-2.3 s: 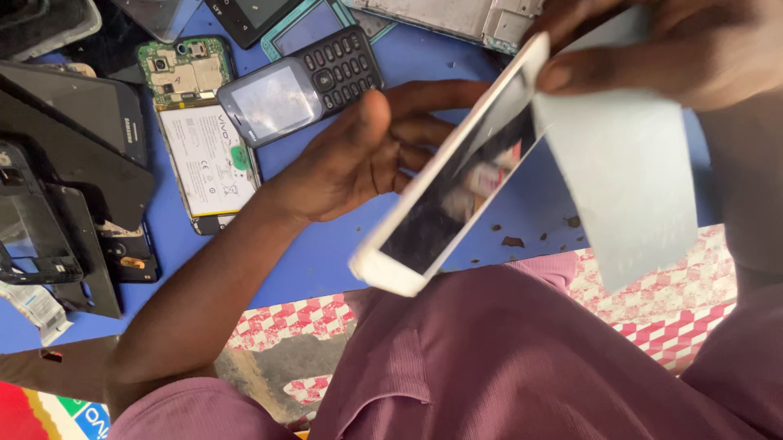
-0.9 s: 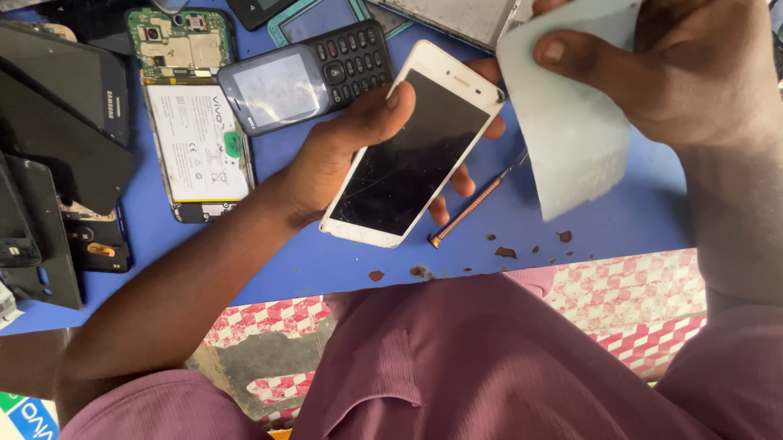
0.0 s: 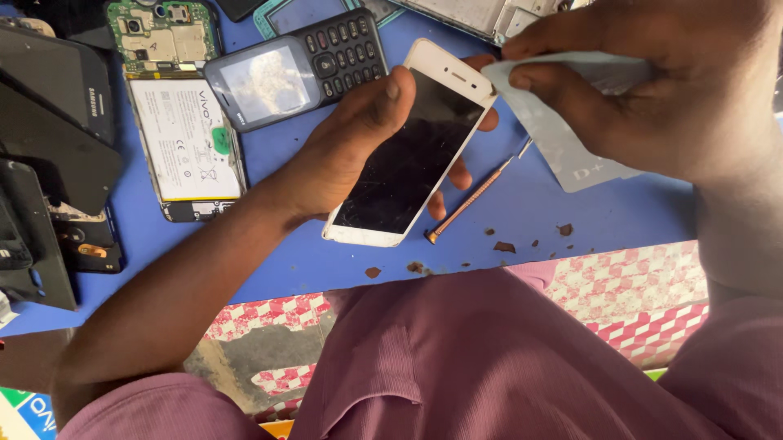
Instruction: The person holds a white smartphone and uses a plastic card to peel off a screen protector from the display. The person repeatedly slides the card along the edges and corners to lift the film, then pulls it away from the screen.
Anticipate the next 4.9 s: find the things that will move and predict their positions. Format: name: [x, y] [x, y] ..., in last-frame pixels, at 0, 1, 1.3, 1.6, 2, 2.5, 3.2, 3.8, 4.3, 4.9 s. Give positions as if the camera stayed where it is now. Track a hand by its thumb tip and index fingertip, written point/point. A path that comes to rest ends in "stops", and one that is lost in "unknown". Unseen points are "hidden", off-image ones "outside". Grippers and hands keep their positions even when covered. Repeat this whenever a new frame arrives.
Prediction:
white smartphone: [411, 144] [415, 154] [416, 153] [417, 155] [416, 150] [416, 148] [414, 150] [408, 150] [407, 157] [413, 167]
pale blue-grey plastic card: [575, 120] [567, 138] [569, 138] [564, 139] [570, 136] [573, 133] [581, 127] [565, 137] [560, 141] [568, 141]
left hand: [389, 81]/[479, 86] [407, 99]/[481, 95] [415, 104]/[478, 108] [416, 106]/[481, 105] [397, 107]/[478, 123] [395, 100]/[478, 102] [399, 105]/[483, 112] [396, 85]/[472, 125] [421, 98]/[466, 142] [437, 111]/[480, 154]
right hand: [525, 75]/[535, 46] [510, 91]/[504, 71] [508, 96]/[503, 70] [508, 92]/[510, 77] [516, 85]/[515, 70] [514, 81]/[508, 66] [516, 88]/[509, 74] [511, 93]/[505, 77] [504, 97]/[501, 82] [497, 105]/[497, 89]

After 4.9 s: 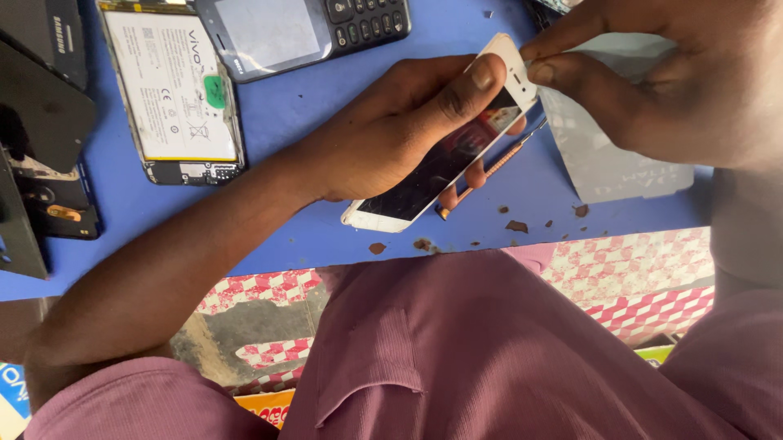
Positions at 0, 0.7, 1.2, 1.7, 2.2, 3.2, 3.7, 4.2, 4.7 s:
white smartphone: [440, 138] [447, 156] [448, 168] [443, 127] outside outside [372, 1] [384, 14] [387, 18]
pale blue-grey plastic card: [614, 119] [624, 130] [630, 133] [658, 114] [562, 92] [569, 125] [575, 125] [590, 128] [596, 127]
left hand: [485, 72]/[512, 127] [526, 109]/[524, 153] [547, 140]/[525, 177] outside/[512, 85] [434, 8]/outside [448, 58]/[454, 10] [460, 67]/outside [478, 79]/[477, 1] [484, 89]/[485, 16]
right hand: [535, 71]/[539, 52] [540, 78]/[543, 60] [543, 109]/[548, 92] [581, 81]/[586, 70] outside [535, 48]/[553, 39] [545, 50]/[554, 48] [539, 55]/[555, 45] [545, 53]/[558, 47]

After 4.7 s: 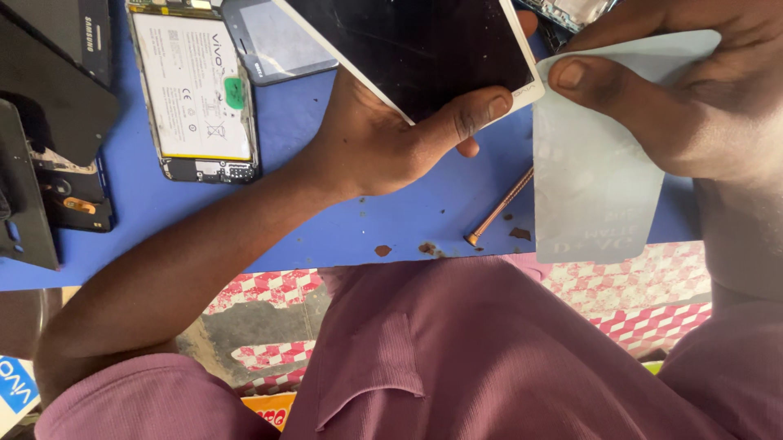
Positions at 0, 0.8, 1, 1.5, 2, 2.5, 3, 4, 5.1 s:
white smartphone: [410, 31] [426, 35] [433, 43] [394, 58] [396, 61] [397, 66] [399, 68] [368, 62] [381, 64]
pale blue-grey plastic card: [607, 144] [606, 131] [606, 138] [537, 166] [533, 180] [535, 184] [536, 187] [542, 122] [539, 143]
left hand: [502, 104]/[505, 33] [509, 109]/[518, 38] [459, 81]/[495, 39] outside/[424, 27] outside/[423, 50] outside/[428, 47] outside/[435, 41] outside/[394, 25] outside/[405, 42]
right hand: [561, 71]/[572, 66] [560, 72]/[577, 75] [557, 85]/[573, 69] [498, 109]/[506, 93] [487, 106]/[487, 106] [499, 113]/[495, 112] [494, 104]/[490, 104] [507, 99]/[515, 63] [507, 95]/[510, 92]

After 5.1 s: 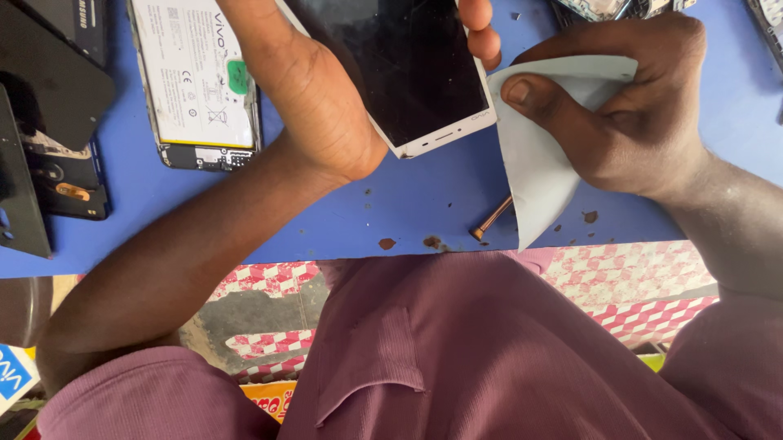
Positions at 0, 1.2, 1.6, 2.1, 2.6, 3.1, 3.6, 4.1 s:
white smartphone: [391, 51] [400, 57] [402, 55] [405, 57] [407, 56] [404, 52] [420, 59] [424, 67]
pale blue-grey plastic card: [551, 137] [557, 128] [559, 125] [557, 126] [558, 125] [562, 126] [564, 143] [564, 163]
left hand: outside/[417, 28] outside/[437, 29] outside/[441, 25] outside/[448, 23] outside/[449, 24] outside/[447, 16] outside/[460, 2] outside/[457, 31]
right hand: [519, 86]/[521, 83] [522, 77]/[527, 78] [521, 71]/[525, 79] [524, 72]/[531, 77] [529, 68]/[530, 72] [522, 71]/[522, 67] [530, 110]/[535, 94] [517, 111]/[522, 94]

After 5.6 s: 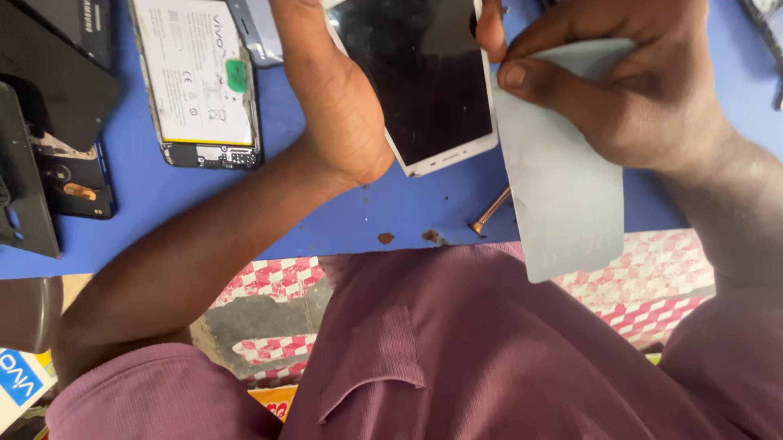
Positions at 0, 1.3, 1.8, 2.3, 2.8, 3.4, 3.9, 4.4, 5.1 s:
white smartphone: [414, 73] [435, 83] [443, 86] [454, 99] [457, 101] [450, 96] [448, 86] [440, 87] [380, 67]
pale blue-grey plastic card: [565, 159] [558, 149] [561, 141] [562, 139] [565, 130] [569, 131] [576, 126] [622, 81] [588, 83]
left hand: outside/[432, 27] outside/[455, 8] [387, 53]/[394, 14] [397, 23]/[473, 32] [405, 28]/[466, 41] [400, 43]/[421, 36] [388, 31]/[484, 50] outside/[495, 40] outside/[423, 0]
right hand: [511, 78]/[508, 74] [521, 46]/[526, 54] [535, 50]/[538, 56] [531, 34]/[545, 43] [550, 28]/[548, 38] [541, 18]/[543, 19] [549, 24]/[546, 21] outside [591, 30]/[606, 11]

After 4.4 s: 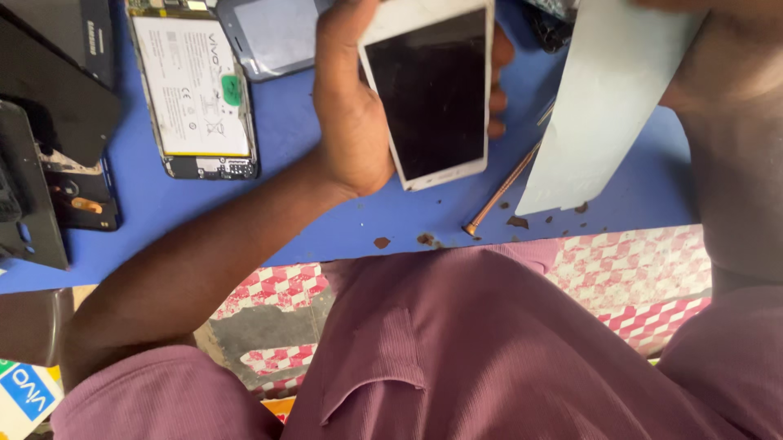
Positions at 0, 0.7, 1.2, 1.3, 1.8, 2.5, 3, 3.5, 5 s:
white smartphone: [431, 92] [372, 73] [348, 35] [334, 26] [363, 3] [470, 82] [437, 89] [421, 96] [355, 59]
pale blue-grey plastic card: [608, 83] [575, 86] [497, 173] [499, 166] [523, 129] [632, 50] outside [629, 35] [555, 116]
small copper-coloured screwdriver: [513, 175] [513, 175] [447, 214] [443, 200] [451, 120] [574, 105] [596, 91] stops
left hand: outside/[483, 46] outside/[412, 9] outside outside outside [437, 95]/outside [445, 94]/outside [443, 64]/outside outside
right hand: outside [575, 35]/[589, 16] [446, 176]/[459, 155] [443, 155]/[456, 130] [526, 67]/[532, 70] outside/[642, 4] outside [586, 27]/outside [521, 61]/[535, 35]

